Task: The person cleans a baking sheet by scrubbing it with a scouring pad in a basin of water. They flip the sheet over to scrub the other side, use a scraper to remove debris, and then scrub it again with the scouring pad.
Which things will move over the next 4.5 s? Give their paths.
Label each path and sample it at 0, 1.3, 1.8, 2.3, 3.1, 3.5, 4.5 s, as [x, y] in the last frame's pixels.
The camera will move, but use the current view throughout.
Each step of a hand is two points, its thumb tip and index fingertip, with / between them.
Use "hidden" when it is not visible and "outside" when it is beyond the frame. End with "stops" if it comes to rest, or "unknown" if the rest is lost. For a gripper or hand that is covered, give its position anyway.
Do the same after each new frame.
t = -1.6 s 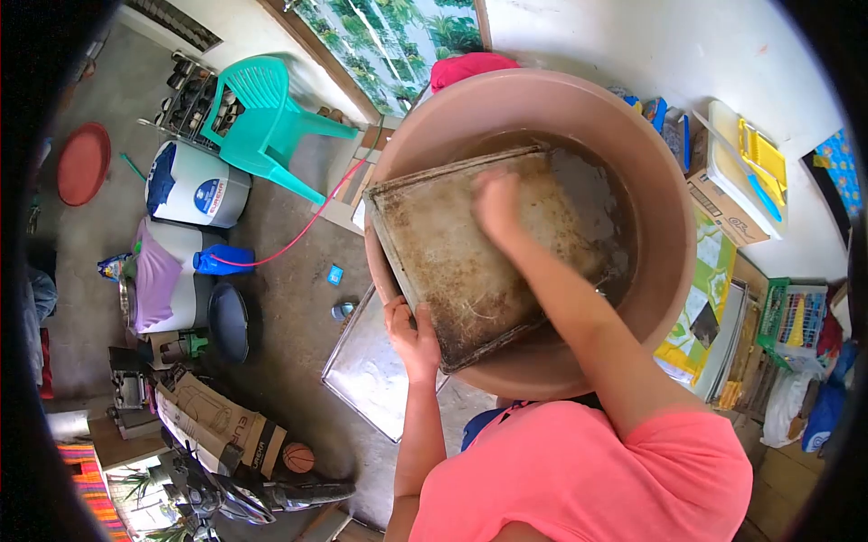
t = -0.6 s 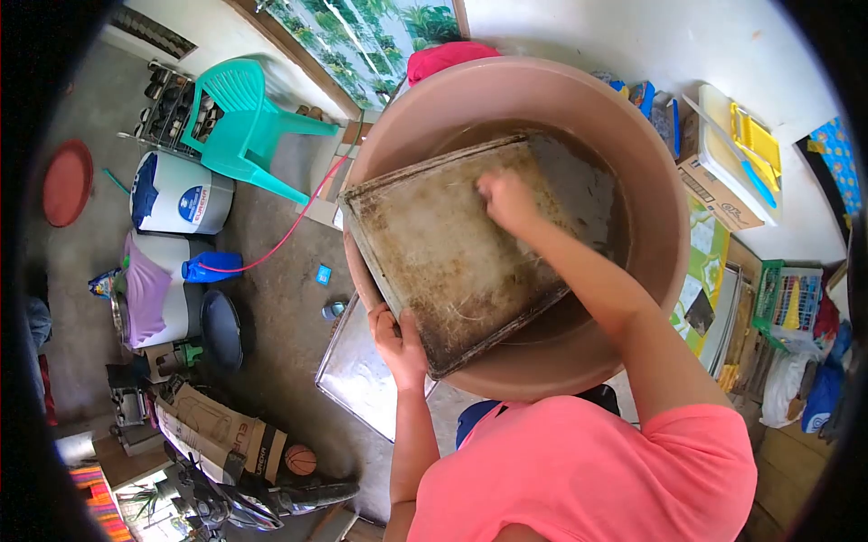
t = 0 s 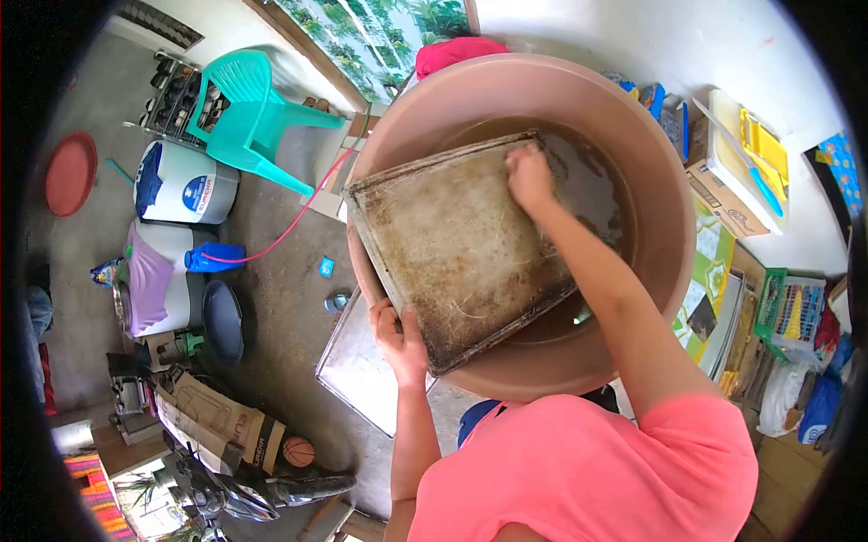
stained metal baking sheet: [460, 248] [468, 259] [471, 255] [474, 256] [480, 254] [476, 253] [471, 257]
dark steel wool scouring pad: [515, 161] [558, 224] [582, 249] [542, 297] [494, 329] [529, 301] [529, 308]
right hand: [513, 161]/[512, 161] [559, 232]/[555, 232] [583, 259]/[577, 255] [551, 309]/[547, 307] [514, 336]/[506, 330] [539, 314]/[535, 312] [537, 320]/[531, 317]

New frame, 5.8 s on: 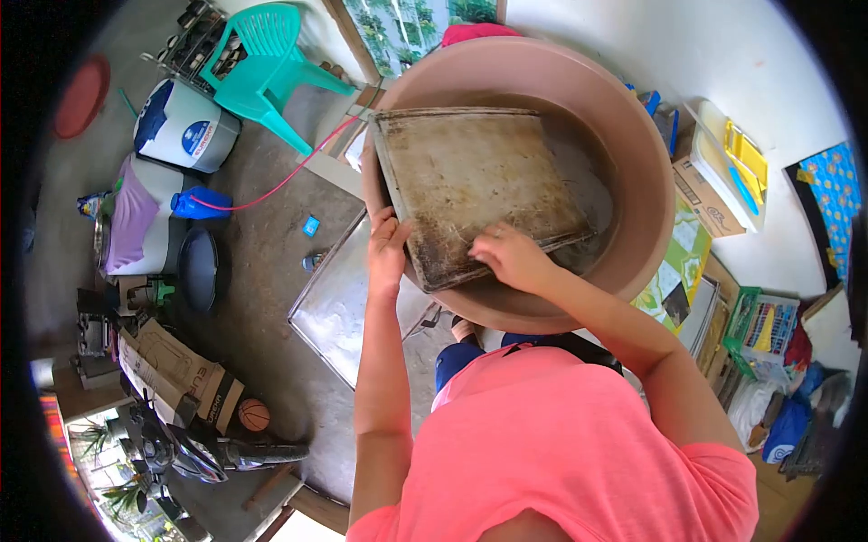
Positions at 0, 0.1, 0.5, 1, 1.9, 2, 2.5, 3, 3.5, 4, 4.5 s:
stained metal baking sheet: [473, 191] [477, 189] [464, 189] [456, 197] [460, 192] [462, 187] [456, 192] [463, 182] [468, 185] [477, 181] [478, 180]
dark steel wool scouring pad: [481, 248] [484, 233] [526, 199] [529, 208] [410, 207] [424, 251] [440, 271] [432, 270] [419, 261] [413, 263] [499, 232]
left hand: [406, 223]/[403, 234] [407, 223]/[404, 233] [407, 223]/[404, 225] [405, 225]/[396, 214] [401, 219]/[402, 220] [400, 218]/[403, 218] [398, 220]/[402, 212] [395, 215]/[400, 212] [394, 215]/[401, 212] [395, 214]/[401, 211] [392, 208]/[393, 205]
right hand: [483, 260]/[478, 252] [487, 240]/[483, 229] [521, 200]/[523, 189] [531, 208]/[531, 194] [419, 219]/[414, 219] [432, 252]/[426, 251] [441, 270]/[439, 272] [442, 270]/[429, 273] [429, 257]/[419, 258] [415, 255]/[413, 255] [497, 239]/[494, 229]

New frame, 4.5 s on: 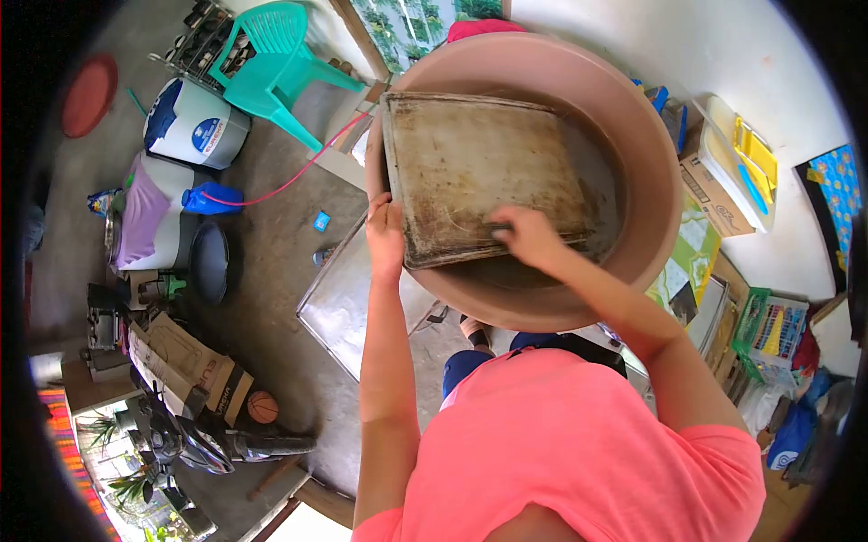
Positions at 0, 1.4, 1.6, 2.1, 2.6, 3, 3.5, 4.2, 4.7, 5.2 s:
dark steel wool scouring pad: [500, 228] [592, 210] [607, 175] [453, 201] [438, 176] [430, 190] [418, 190] [564, 119] [550, 116] [463, 163]
left hand: [394, 204]/[395, 201] [395, 201]/[394, 202] [396, 202]/[393, 200] [401, 204]/[396, 214] [401, 204]/[394, 222] [404, 202]/[398, 217] [404, 204]/[399, 213] [402, 204]/[397, 216] [405, 207]/[400, 225] [403, 208]/[400, 211]
right hand: [499, 235]/[496, 224] [599, 207]/[597, 202] [608, 183]/[610, 177] [465, 217]/[458, 194] [442, 196]/[423, 172] [439, 195]/[420, 179] [430, 198]/[402, 178] [552, 125]/[548, 106] [546, 123]/[542, 107] [462, 180]/[453, 157]

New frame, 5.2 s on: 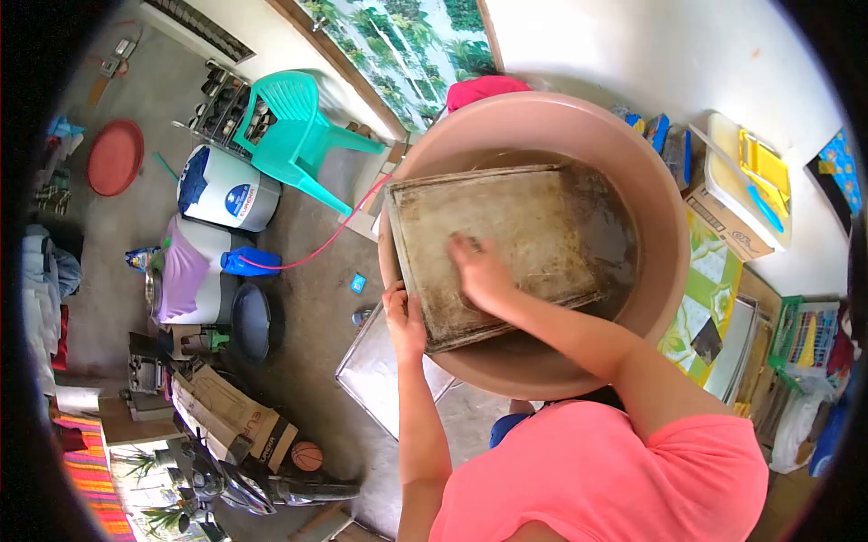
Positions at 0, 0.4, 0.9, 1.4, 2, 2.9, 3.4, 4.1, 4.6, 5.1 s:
dark steel wool scouring pad: [467, 245] [409, 204] [432, 328] [439, 331] [431, 333] [419, 315] [421, 333] [429, 329] [433, 336] [450, 324]
left hand: [414, 295]/[413, 297] [410, 294]/[411, 296] [408, 289]/[411, 286] [407, 289]/[411, 284] [408, 288]/[409, 283] [407, 287]/[415, 286] [406, 284]/[416, 285] [408, 284]/[415, 281] [405, 280]/[409, 279] [405, 278]/[407, 280]
right hand: [467, 262]/[457, 240] [415, 225]/[395, 205] [445, 342]/[428, 329] [446, 348]/[442, 343] [438, 342]/[438, 342] [422, 313]/[421, 313] [425, 330]/[425, 332] [439, 345]/[434, 340] [446, 342]/[441, 338] [464, 332]/[456, 327]

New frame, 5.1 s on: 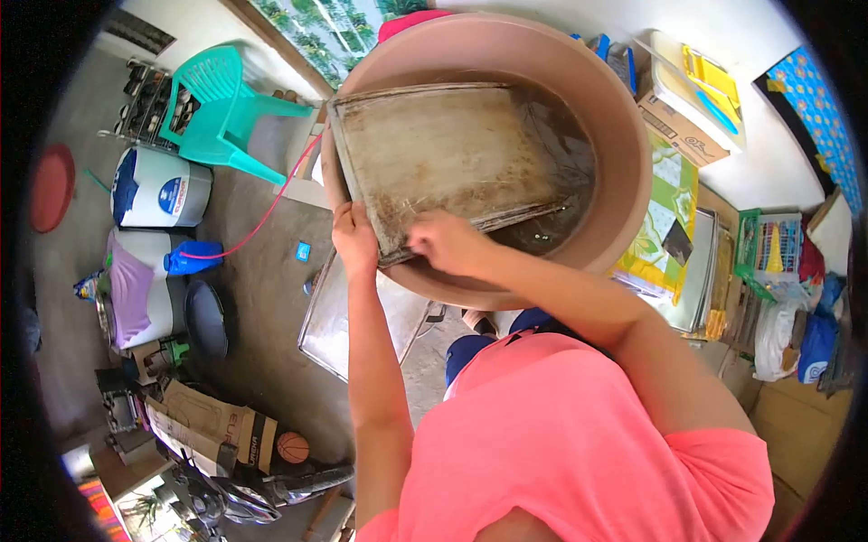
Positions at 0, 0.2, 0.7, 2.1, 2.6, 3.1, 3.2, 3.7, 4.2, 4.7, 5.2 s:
stained metal baking sheet: [442, 167] [434, 165] [446, 164] [446, 160] [447, 158] [447, 156] [446, 155] [448, 156] [448, 160] [464, 136] [476, 77]
dark steel wool scouring pad: [414, 241] [540, 195] [540, 194] [432, 194] [407, 197] [471, 151] [438, 142] [525, 97] [529, 185] [564, 163] [570, 134]
left hand: [356, 202]/[358, 206] [358, 202]/[361, 208] [356, 201]/[358, 208] [357, 198]/[356, 206] [359, 198]/[359, 210] [358, 198]/[356, 210] [360, 200]/[358, 215] [359, 202]/[357, 213] [361, 201]/[356, 211] [356, 142]/[336, 145] [368, 27]/[349, 31]
right hand: [430, 247]/[420, 243] [543, 202]/[538, 201] [548, 204]/[543, 200] [452, 212]/[440, 190] [428, 205]/[415, 186] [480, 162]/[475, 140] [448, 156]/[440, 136] [519, 105]/[521, 92] [521, 196]/[526, 185] [572, 160]/[560, 145] [577, 127]/[566, 117]

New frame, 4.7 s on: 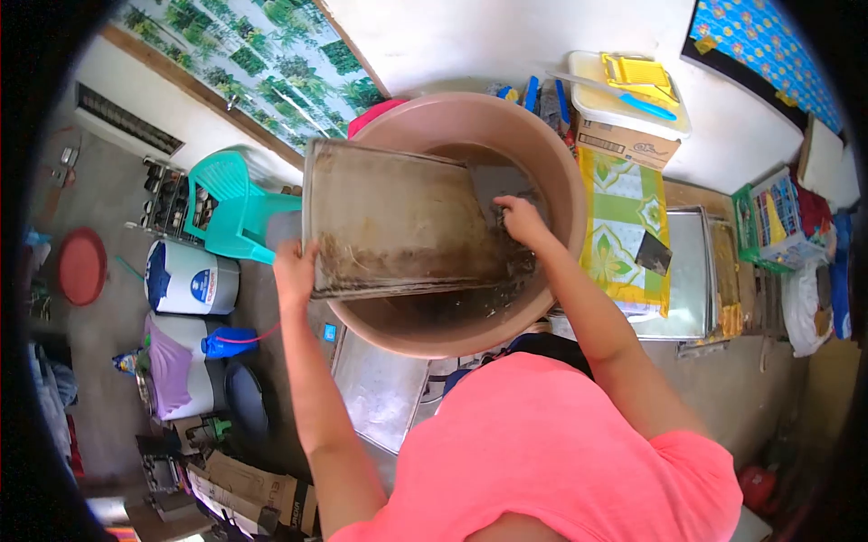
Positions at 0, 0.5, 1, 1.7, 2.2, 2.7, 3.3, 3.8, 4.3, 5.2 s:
stained metal baking sheet: [400, 221] [408, 166] [419, 176] [416, 197] [412, 199] [380, 205] [395, 204] [400, 233] [428, 252] [414, 268]
dark steel wool scouring pad: [502, 217] [509, 187] [495, 197] [492, 202] [503, 207] [488, 231] [510, 239] [522, 251] [538, 262] [479, 247]
left hand: [317, 244]/[306, 247] [315, 148]/[304, 153] [335, 153]/[325, 154] [404, 258]/[403, 259] [384, 255]/[381, 256] [323, 221]/[318, 220] [318, 231]/[323, 233] [327, 256]/[329, 255] [362, 261]/[364, 259] [342, 294]/[325, 291]
right hand: [507, 212]/[496, 201] [511, 179]/[503, 173] [501, 194]/[491, 186] [497, 192]/[487, 186] [486, 192]/[491, 195] [461, 223]/[472, 228] [477, 220]/[495, 230] [487, 227]/[500, 237] [500, 243]/[515, 254] [460, 229]/[469, 230]

